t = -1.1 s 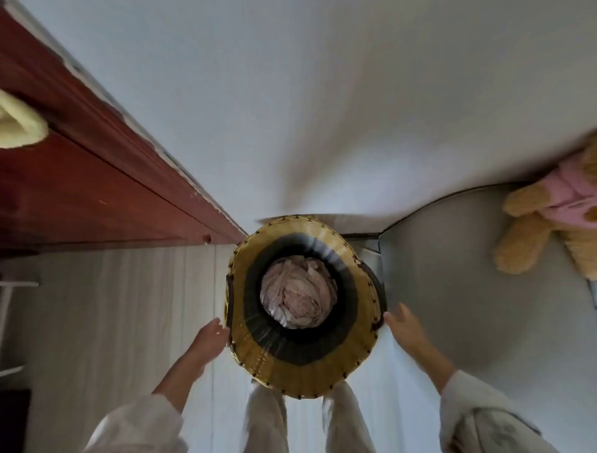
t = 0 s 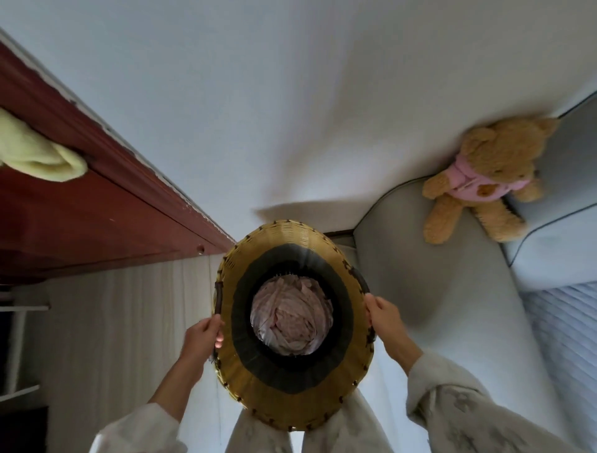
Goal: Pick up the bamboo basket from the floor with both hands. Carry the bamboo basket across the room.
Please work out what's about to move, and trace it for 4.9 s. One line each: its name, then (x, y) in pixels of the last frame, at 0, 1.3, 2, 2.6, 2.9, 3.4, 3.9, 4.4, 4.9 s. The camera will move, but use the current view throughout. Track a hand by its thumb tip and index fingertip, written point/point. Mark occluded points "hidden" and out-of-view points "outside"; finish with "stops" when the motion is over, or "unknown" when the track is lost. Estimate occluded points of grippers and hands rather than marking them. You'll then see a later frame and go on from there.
woven bamboo basket with cloth inside: (293, 323) outside outside outside outside hidden hidden hidden hidden
left hand: (218, 313)/(227, 325) outside outside outside outside outside unknown
right hand: (367, 295)/(363, 312) outside outside outside unknown

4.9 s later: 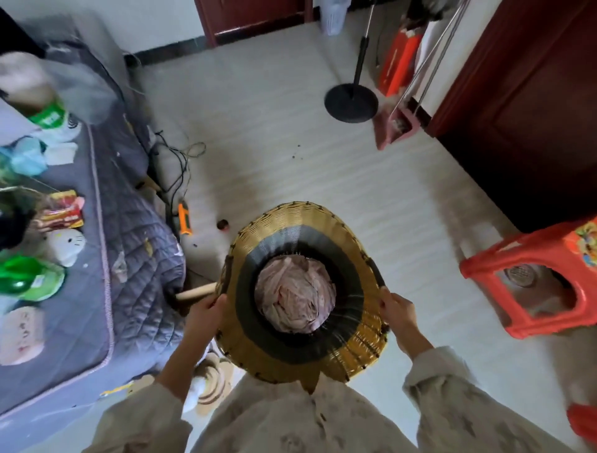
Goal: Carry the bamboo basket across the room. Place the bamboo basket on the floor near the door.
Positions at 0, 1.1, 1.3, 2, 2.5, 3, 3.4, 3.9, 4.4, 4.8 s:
woven bamboo basket with cloth inside: (298, 295) (267, 119) (269, 95) (257, 30) (242, 1) outside outside outside outside outside
left hand: (224, 297)/(232, 306) (219, 148)/(223, 150) (222, 127)/(226, 129) (218, 54)/(224, 59) (209, 17)/(214, 24) outside outside outside outside outside
right hand: (382, 288)/(380, 307) (319, 94)/(319, 104) (313, 66)/(315, 77) (288, 7)/(289, 9) outside outside outside outside outside outside

